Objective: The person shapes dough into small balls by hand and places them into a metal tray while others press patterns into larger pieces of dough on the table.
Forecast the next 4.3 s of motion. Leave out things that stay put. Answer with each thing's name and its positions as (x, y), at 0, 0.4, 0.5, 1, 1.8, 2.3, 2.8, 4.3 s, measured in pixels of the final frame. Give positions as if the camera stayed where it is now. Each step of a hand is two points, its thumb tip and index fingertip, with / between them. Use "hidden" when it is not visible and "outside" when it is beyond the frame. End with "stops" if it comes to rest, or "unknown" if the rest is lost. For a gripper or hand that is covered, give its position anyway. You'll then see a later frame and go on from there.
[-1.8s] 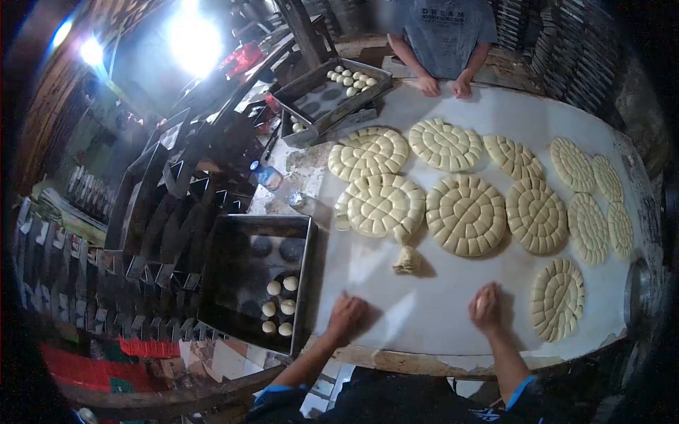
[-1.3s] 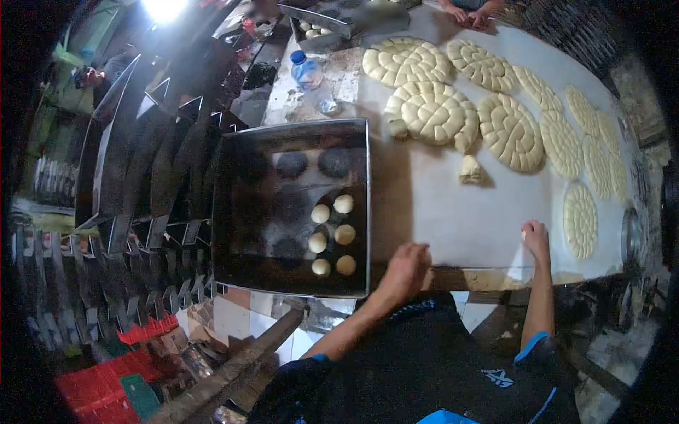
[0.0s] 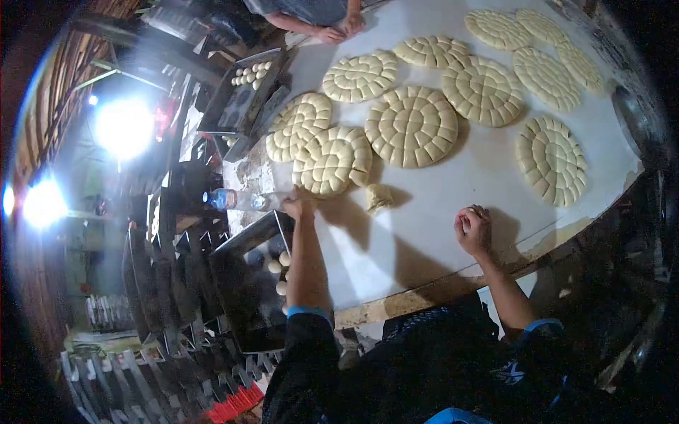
small dough ball: (298, 195) (358, 250) (371, 265) (355, 268) (379, 263) (366, 287) (267, 251) (269, 249)
small dough ball: hidden hidden (392, 249) (488, 236) (459, 227) (463, 217) (280, 241) (279, 242)
left hand: (297, 185)/(294, 193) (339, 253)/(349, 245) (361, 260)/(365, 254) (370, 265)/(359, 258) (385, 253)/(383, 250) (369, 286)/(370, 271) (270, 252)/(262, 241) (363, 280)/(367, 271)
right hand: (461, 217)/(463, 217) (409, 242)/(409, 238) (380, 260)/(382, 254) (465, 236)/(470, 232) (443, 219)/(442, 212) (440, 219)/(445, 216) (266, 258)/(260, 250) (375, 282)/(377, 269)

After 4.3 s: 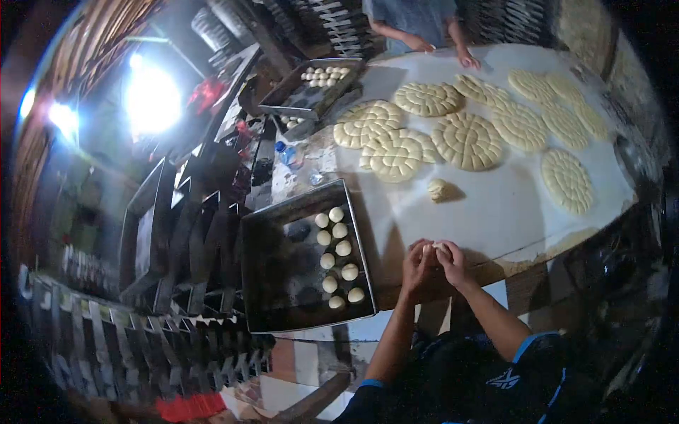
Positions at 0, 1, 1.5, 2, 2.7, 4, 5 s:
small dough ball: (426, 250) (415, 231) (412, 220) (336, 222) (318, 207) stops
small dough ball: (439, 247) (503, 202) (499, 189) (487, 208) (333, 201) stops
small dough ball: hidden hidden hidden hidden hidden (438, 252) (517, 225)
left hand: (428, 249)/(429, 244) (434, 224)/(432, 220) (428, 215)/(426, 209) (344, 222)/(338, 210) (403, 206)/(394, 195) (431, 252)/(426, 250) (443, 255)/(442, 250)
right hand: (438, 253)/(439, 243) (499, 194)/(500, 190) (496, 181)/(496, 177) (476, 202)/(474, 198) (435, 198)/(438, 196) (444, 236)/(439, 237) (510, 208)/(508, 203)

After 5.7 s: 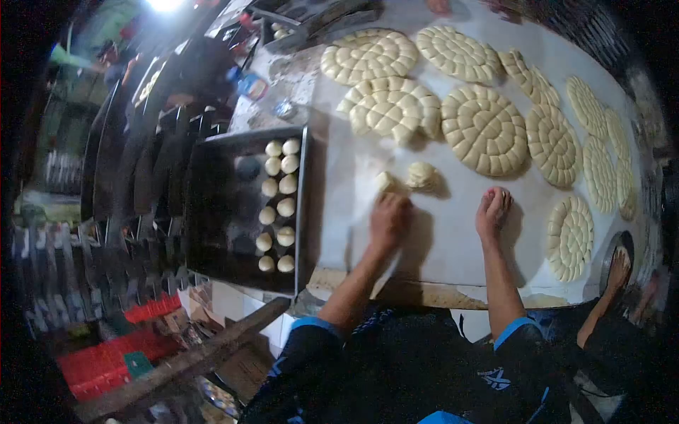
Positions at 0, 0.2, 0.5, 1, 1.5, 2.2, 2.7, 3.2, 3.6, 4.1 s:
small dough ball: (392, 210) (381, 264) (245, 259) (249, 239) stops
small dough ball: (491, 204) (493, 230) (346, 232) (246, 261) stops
small dough ball: hidden hidden hidden hidden (397, 129) (378, 213) (381, 216) (372, 204) (301, 237) (249, 215)
small dough ball: (385, 182) (385, 182) (385, 182) (377, 173) (471, 254) (493, 237) (480, 227) (484, 210) (476, 235) (252, 193)
left hand: (407, 215)/(407, 209) (382, 268)/(392, 253) (246, 265)/(234, 248) (248, 255)/(225, 235) (408, 125)/(389, 128) (403, 220)/(400, 213) (401, 217)/(397, 211) (389, 205)/(387, 203) (290, 245)/(292, 228) (245, 219)/(222, 200)
right hand: (486, 198)/(489, 194) (485, 227)/(487, 223) (322, 241)/(322, 226) (348, 193)/(348, 176) (471, 255)/(473, 247) (488, 244)/(496, 234) (480, 228)/(485, 222) (477, 202)/(480, 201) (457, 224)/(459, 220) (246, 207)/(243, 194)

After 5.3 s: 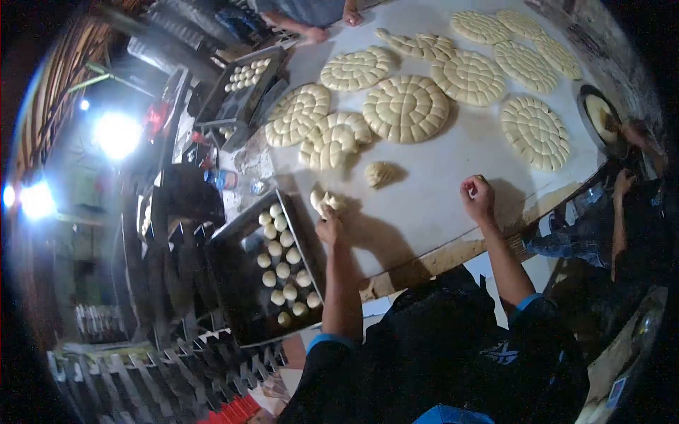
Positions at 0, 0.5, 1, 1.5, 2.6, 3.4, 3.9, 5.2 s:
small dough ball: (324, 205) (366, 284) (394, 223) (366, 258) (363, 247) (252, 244) stops
small dough ball: hidden hidden (411, 211) (487, 191) (472, 175) (287, 215) (255, 228) (255, 228)
small cut dough chunk: (333, 200) (397, 235) (409, 163) stops
left hand: (328, 206)/(329, 214) (367, 292)/(363, 288) (400, 216)/(388, 213) (372, 244)/(369, 242) (379, 233)/(377, 227) (254, 243)/(240, 236) (280, 241)/(267, 220) (384, 268)/(380, 261)
right hand: (461, 189)/(463, 188) (382, 246)/(382, 236) (413, 205)/(407, 199) (486, 177)/(488, 176) (460, 166)/(460, 161) (271, 223)/(265, 211) (356, 202)/(356, 195) (397, 257)/(404, 244)

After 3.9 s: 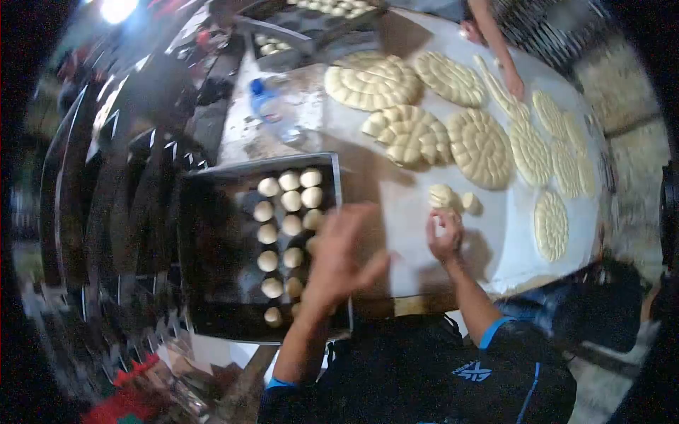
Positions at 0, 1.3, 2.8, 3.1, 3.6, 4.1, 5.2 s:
small dough ball: hidden (427, 300) (399, 260) (439, 260) (240, 317) hidden (249, 287)
small dough ball: hidden (439, 277) (498, 234) (487, 241) (295, 287) (267, 289) (251, 316)
left hand: (382, 255)/(369, 216) (439, 303)/(436, 294) (418, 259)/(418, 253) (445, 264)/(449, 251) (252, 316)/(238, 303) (293, 286)/(268, 274) (401, 227)/(393, 222)
right hand: (428, 222)/(431, 215) (455, 297)/(457, 283) (504, 228)/(506, 223) (488, 233)/(489, 230) (288, 319)/(280, 301) (431, 246)/(434, 241) (479, 248)/(473, 246)

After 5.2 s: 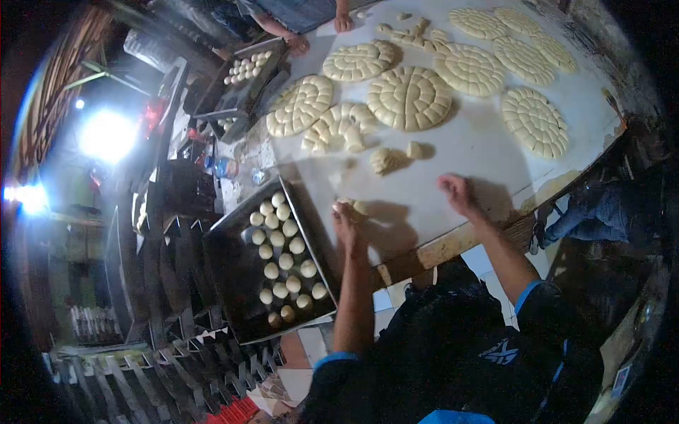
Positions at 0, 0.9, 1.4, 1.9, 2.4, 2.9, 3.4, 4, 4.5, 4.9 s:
small dough ball: (348, 209) (385, 194) (385, 189) (384, 196) (376, 203) (246, 282) hidden hidden (255, 279) (255, 279)
small dough ball: (360, 209) (472, 168) (453, 162) (453, 166) (453, 162) (308, 226) (252, 260) stops
small dough piece: hidden hidden hidden hidden hidden hidden hidden (345, 130) (351, 215) (357, 232)
left hand: (344, 202)/(344, 202) (402, 189)/(391, 187) (394, 188)/(390, 183) (391, 195)/(389, 189) (382, 205)/(383, 196) (252, 277)/(252, 272) (251, 265)/(231, 261) (360, 126)/(340, 135) (352, 210)/(350, 211) (363, 234)/(355, 225)
right hand: (437, 185)/(436, 187) (461, 164)/(466, 156) (448, 152)/(449, 146) (447, 153)/(449, 149) (439, 158)/(440, 156) (286, 236)/(281, 227) (336, 189)/(335, 186) (463, 164)/(464, 163) (422, 180)/(422, 176) (430, 195)/(436, 188)

